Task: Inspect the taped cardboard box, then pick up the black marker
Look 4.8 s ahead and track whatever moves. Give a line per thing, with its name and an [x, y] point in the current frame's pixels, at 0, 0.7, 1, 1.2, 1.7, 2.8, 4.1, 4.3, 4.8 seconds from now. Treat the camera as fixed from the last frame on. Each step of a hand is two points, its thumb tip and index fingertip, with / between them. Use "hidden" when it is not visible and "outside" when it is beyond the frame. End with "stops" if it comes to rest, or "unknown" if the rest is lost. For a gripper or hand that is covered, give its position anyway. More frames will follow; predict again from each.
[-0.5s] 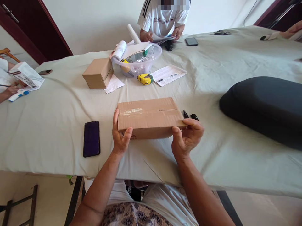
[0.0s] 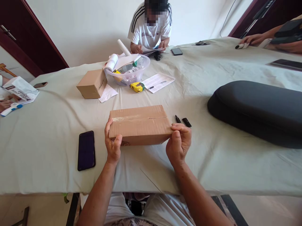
taped cardboard box: [140, 124] [137, 124] [136, 124] [136, 125] [140, 122] [135, 115] [132, 113] [130, 112] [134, 114]
left hand: [119, 135]/[112, 120] [115, 133]/[106, 121] [118, 134]/[115, 125] [121, 134]/[115, 126] [127, 135]/[119, 127] [119, 128]/[112, 121] [135, 131]/[108, 121] [132, 131]/[105, 120] [127, 129]/[108, 119]
right hand: [175, 131]/[172, 128] [168, 131]/[166, 133] [168, 132]/[166, 134] [168, 131]/[166, 134] [164, 130]/[169, 123] [161, 125]/[159, 123] [142, 130]/[158, 118] [149, 127]/[155, 119] [162, 126]/[159, 123]

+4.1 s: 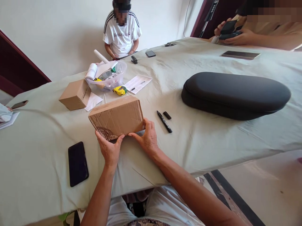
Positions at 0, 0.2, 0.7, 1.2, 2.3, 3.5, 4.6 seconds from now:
taped cardboard box: [117, 117] [114, 117] [117, 118] [117, 118] [117, 127] [119, 117] [119, 119]
left hand: [123, 134]/[95, 129] [120, 134]/[93, 129] [114, 134]/[95, 128] unknown
right hand: [129, 132]/[141, 118] [134, 127]/[139, 119] [144, 124]/[142, 121] [136, 128]/[142, 125] [142, 131]/[149, 111] [140, 126]/[141, 123] [132, 135]/[140, 125]

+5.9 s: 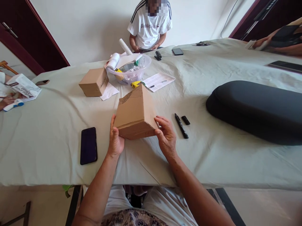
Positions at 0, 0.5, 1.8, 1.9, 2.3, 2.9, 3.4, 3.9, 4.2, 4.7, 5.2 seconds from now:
taped cardboard box: [136, 114] [143, 110] [128, 111] [130, 111] [137, 108] [137, 111] [140, 109] [141, 108] [141, 108] [134, 109] [143, 112]
left hand: [113, 127]/[114, 114] [138, 137]/[121, 115] [124, 132]/[126, 122] [126, 132]/[129, 122] [141, 136]/[146, 128] [130, 132]/[133, 123] [131, 129]/[128, 120] [129, 128]/[127, 117] [128, 128]/[127, 117] [123, 128]/[125, 120] [132, 131]/[134, 126]
right hand: [156, 128]/[154, 119] [169, 122]/[162, 122] [149, 130]/[149, 135] [157, 126]/[156, 129] [149, 135]/[161, 121] [158, 122]/[157, 123] [155, 123]/[153, 125] [158, 122]/[152, 120] [158, 122]/[153, 122] [155, 125]/[162, 116] [148, 129]/[161, 121]

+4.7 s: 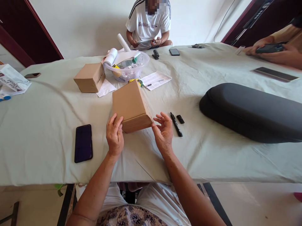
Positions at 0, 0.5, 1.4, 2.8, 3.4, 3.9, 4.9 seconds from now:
taped cardboard box: [132, 107] [140, 110] [134, 108] [140, 110] [139, 110] [144, 113] [130, 112]
left hand: [120, 126]/[122, 118] [129, 129]/[131, 124] [124, 127]/[119, 116] [129, 129]/[129, 119] [137, 130]/[125, 114] [135, 132]/[128, 118] [128, 129]/[119, 117]
right hand: [152, 123]/[159, 114] [144, 127]/[157, 119] [158, 121]/[157, 122] [158, 123]/[153, 114] [150, 126]/[152, 113] [161, 127]/[160, 112] [142, 114]/[142, 106]

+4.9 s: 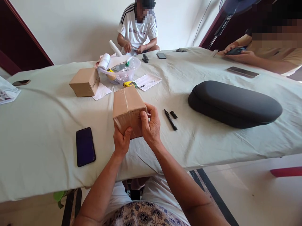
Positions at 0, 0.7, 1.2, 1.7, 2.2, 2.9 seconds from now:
taped cardboard box: [129, 111] [124, 108] [126, 108] [124, 109] [126, 108] [126, 108]
black marker: [170, 119] [170, 119] [163, 120] [175, 124] [152, 130] [178, 115]
left hand: [129, 127]/[119, 117] [122, 122]/[113, 115] [123, 123]/[114, 116] stops
right hand: [142, 111]/[141, 105] [170, 122]/[171, 119] [162, 123]/[157, 122] [169, 120]/[169, 121] [147, 128]/[145, 126] [170, 117]/[168, 112]

